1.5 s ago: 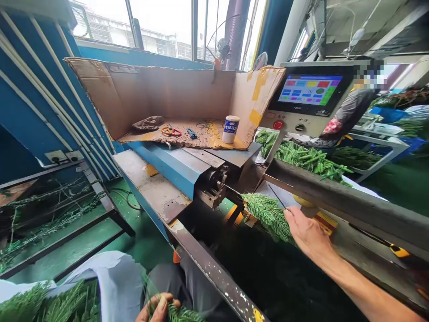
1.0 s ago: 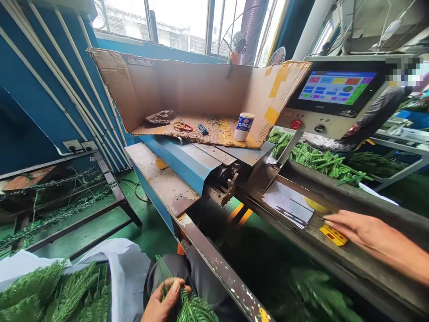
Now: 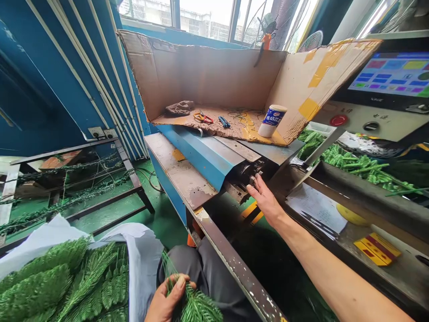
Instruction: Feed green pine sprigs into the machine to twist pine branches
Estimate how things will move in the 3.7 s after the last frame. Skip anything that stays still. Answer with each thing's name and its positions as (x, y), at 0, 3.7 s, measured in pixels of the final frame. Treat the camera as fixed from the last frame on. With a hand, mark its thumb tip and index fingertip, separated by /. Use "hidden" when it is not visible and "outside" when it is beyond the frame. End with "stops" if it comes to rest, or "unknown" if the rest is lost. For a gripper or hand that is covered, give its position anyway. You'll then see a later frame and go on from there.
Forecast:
bunch of green pine sprigs: (194, 304) (211, 295)
left hand: (185, 278)/(186, 281) (209, 265)/(210, 266)
right hand: (249, 185)/(257, 172) (360, 192)/(349, 190)

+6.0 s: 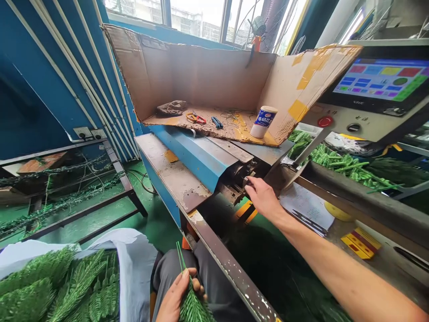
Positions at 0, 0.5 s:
right hand: (248, 185)/(244, 179) (239, 193)/(253, 175)

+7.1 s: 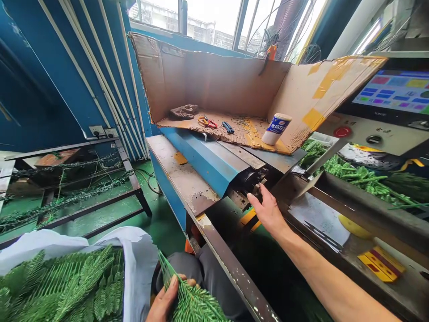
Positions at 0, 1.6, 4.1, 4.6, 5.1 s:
bunch of green pine sprigs: (194, 301) hidden hidden hidden (224, 313)
twisted green pine branch: hidden (319, 218) (365, 229) (365, 229) (311, 226)
thin metal wire rod: hidden hidden hidden (403, 171) (322, 212)
right hand: (250, 194)/(257, 183) (289, 209)/(280, 194) (366, 190)/(360, 193) (398, 198)/(385, 195) (332, 222)/(332, 219)

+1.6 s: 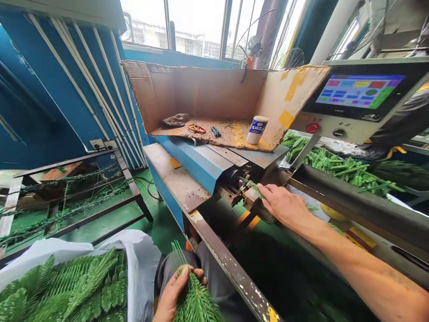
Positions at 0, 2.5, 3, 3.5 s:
twisted green pine branch: (285, 202) (314, 206) (314, 206) (286, 212)
thin metal wire rod: hidden hidden (347, 158) (293, 199)
right hand: (267, 199)/(260, 186) (332, 177)/(329, 181) (344, 180)/(338, 179) (301, 206)/(302, 204)

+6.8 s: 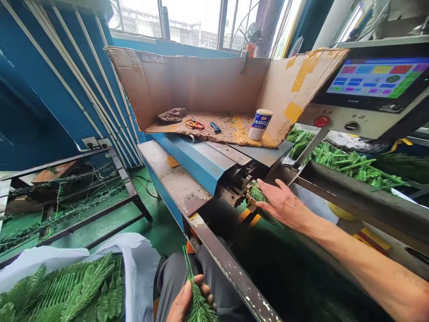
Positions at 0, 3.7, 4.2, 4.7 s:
twisted green pine branch: (265, 199) (353, 267) hidden hidden
right hand: (258, 202)/(255, 184) (373, 256)/(363, 249) (261, 191)/(259, 194) (235, 191)/(247, 177)

